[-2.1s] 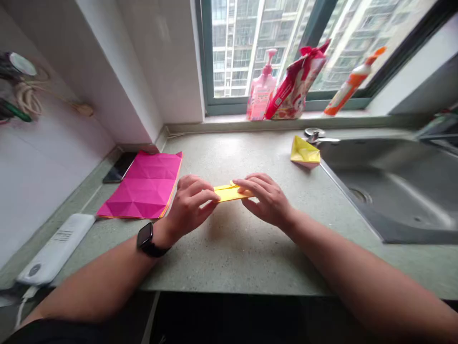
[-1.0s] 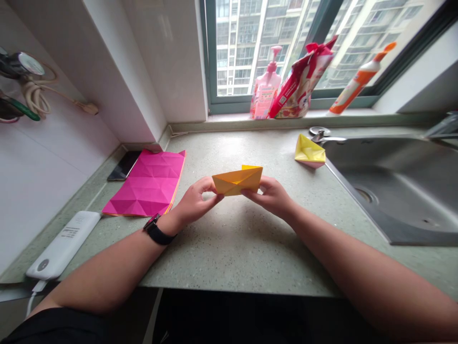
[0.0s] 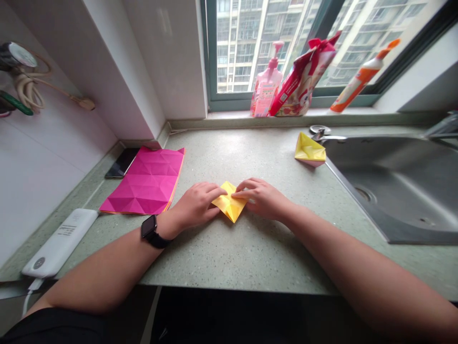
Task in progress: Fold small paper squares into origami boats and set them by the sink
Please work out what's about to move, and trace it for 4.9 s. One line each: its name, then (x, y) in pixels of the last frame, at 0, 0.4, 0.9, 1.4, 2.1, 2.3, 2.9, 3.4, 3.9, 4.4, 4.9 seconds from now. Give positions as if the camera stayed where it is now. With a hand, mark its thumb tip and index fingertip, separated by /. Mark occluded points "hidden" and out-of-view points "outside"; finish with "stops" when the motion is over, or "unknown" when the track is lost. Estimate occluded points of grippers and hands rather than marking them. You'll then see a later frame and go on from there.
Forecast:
orange-yellow origami paper: (230, 202) (229, 196) (227, 190) (230, 202) (228, 200) (231, 201) (232, 199) (235, 199) (239, 201) (237, 200) (233, 200)
left hand: (220, 207)/(228, 199) (220, 207)/(226, 209) (220, 202)/(222, 205) (223, 201)/(221, 211) (220, 197)/(220, 192) (225, 206)/(233, 204) (228, 208)/(237, 206) (235, 222)/(243, 207) (243, 224)/(247, 207) (243, 223)/(249, 206) (225, 204)/(232, 193)
right hand: (244, 203)/(230, 202) (236, 210)/(230, 207) (238, 201)/(232, 204) (238, 199)/(237, 203) (234, 195)/(236, 197) (234, 194)/(237, 197) (234, 198)/(232, 193) (238, 195)/(231, 194) (239, 195)/(234, 196) (237, 196)/(234, 197) (240, 200)/(232, 194)

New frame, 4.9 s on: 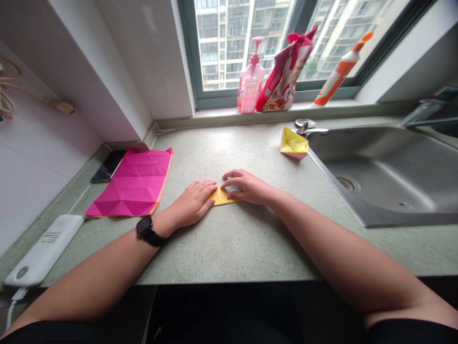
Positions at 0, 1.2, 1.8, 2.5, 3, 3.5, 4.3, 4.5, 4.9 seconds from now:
left hand: (213, 201)/(220, 190) (217, 200)/(220, 185) (213, 202)/(218, 190) (201, 215)/(210, 188) (214, 225)/(225, 203) (214, 224)/(225, 207) (202, 215)/(205, 218) (200, 207)/(195, 216) (212, 205)/(210, 196)
right hand: (228, 197)/(220, 191) (224, 202)/(220, 199) (225, 201)/(220, 198) (226, 202)/(220, 198) (225, 202)/(220, 196) (226, 202)/(219, 190) (234, 202)/(226, 180) (235, 202)/(228, 180) (227, 202)/(223, 190)

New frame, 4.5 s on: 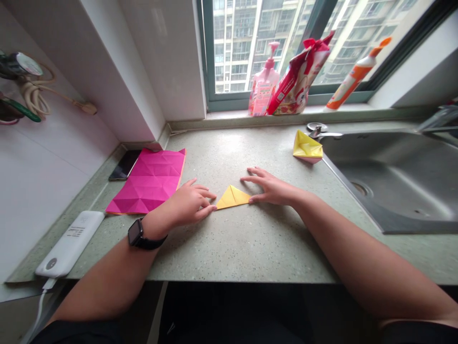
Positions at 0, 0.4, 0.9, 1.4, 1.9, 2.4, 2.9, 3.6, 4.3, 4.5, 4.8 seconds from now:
orange-yellow origami paper: (233, 198) (229, 194) (229, 193) (228, 192) (230, 191) (231, 187) (231, 194) stops
left hand: (216, 208)/(210, 216) (226, 206)/(224, 197) (224, 194)/(225, 187) (219, 191)/(228, 182) (220, 189)/(223, 182) (220, 190)/(227, 179) (225, 192)/(226, 189) (226, 198)/(231, 193) (229, 202)/(233, 193) (230, 203)/(232, 192) (229, 205)/(228, 203)
right hand: (247, 204)/(240, 182) (240, 203)/(235, 191) (238, 202)/(234, 193) (236, 195)/(229, 184) (238, 188)/(239, 182) (241, 185)/(234, 180) (237, 189)/(233, 189) (233, 196)/(229, 190) (231, 199)/(230, 193) stops

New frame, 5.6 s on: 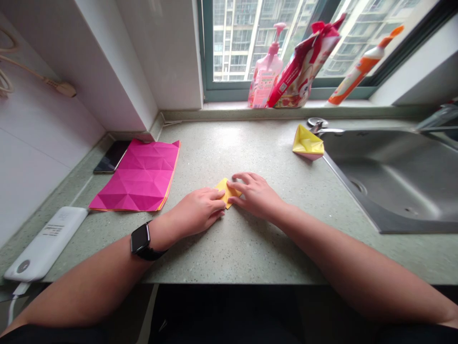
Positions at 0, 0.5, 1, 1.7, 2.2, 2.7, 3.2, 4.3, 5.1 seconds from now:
left hand: (223, 212)/(225, 214) (225, 199)/(228, 187) (226, 200)/(227, 193) (227, 201)/(227, 201) (224, 200)/(225, 191) (223, 201)/(230, 183) (223, 193)/(225, 189) (227, 201)/(226, 201) (228, 203)/(227, 196)
right hand: (228, 199)/(226, 187) (228, 199)/(225, 187) (228, 199)/(225, 186) (228, 199)/(225, 186) (229, 199)/(225, 186) (231, 198)/(227, 183) (235, 189)/(231, 191) (234, 196)/(234, 200) (234, 195)/(237, 200)

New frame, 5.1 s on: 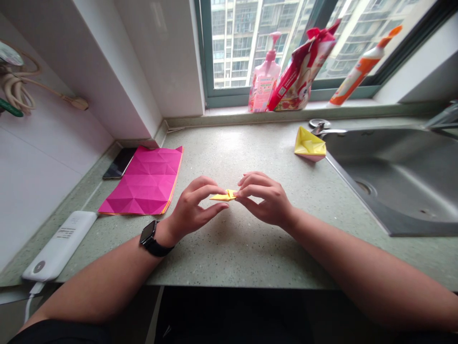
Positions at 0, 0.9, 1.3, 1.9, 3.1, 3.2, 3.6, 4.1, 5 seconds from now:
orange-yellow origami paper: (226, 195) (229, 197) (233, 183) (233, 183) (227, 198) (227, 200) (227, 199) (229, 198) (223, 212)
left hand: (229, 205)/(227, 198) (221, 196)/(220, 198) (207, 180)/(205, 182) (209, 183)/(208, 175) (224, 193)/(219, 190) (225, 193)/(221, 193) (222, 186)/(223, 198) (222, 191)/(227, 191) (223, 203)/(224, 206)
right hand: (235, 198)/(237, 202) (238, 194)/(239, 198) (255, 172)/(255, 174) (254, 175)/(253, 176) (235, 194)/(234, 186) (236, 194)/(234, 186) (237, 194)/(234, 182) (236, 192)/(232, 181) (234, 204)/(226, 183)

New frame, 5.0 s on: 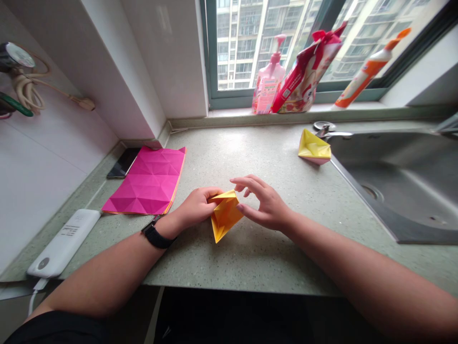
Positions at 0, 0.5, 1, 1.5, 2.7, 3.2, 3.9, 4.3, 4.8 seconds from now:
orange-yellow origami paper: (225, 214) (228, 203) (233, 195) (233, 203) (233, 196) (227, 197) (225, 200) (226, 199) (230, 198)
left hand: (225, 204)/(226, 208) (222, 190)/(222, 187) (221, 203)/(224, 197) (219, 205)/(231, 190) (212, 203)/(223, 193) (216, 204)/(219, 194) (217, 204)/(222, 193) (222, 205)/(222, 205) (223, 201)/(221, 201)
right hand: (236, 205)/(229, 184) (239, 190)/(241, 190) (246, 180)/(249, 181) (256, 191)/(243, 191) (245, 199)/(237, 193) (238, 197)/(239, 199) (237, 199)/(235, 201) (236, 199)/(234, 200) (237, 197)/(238, 201)

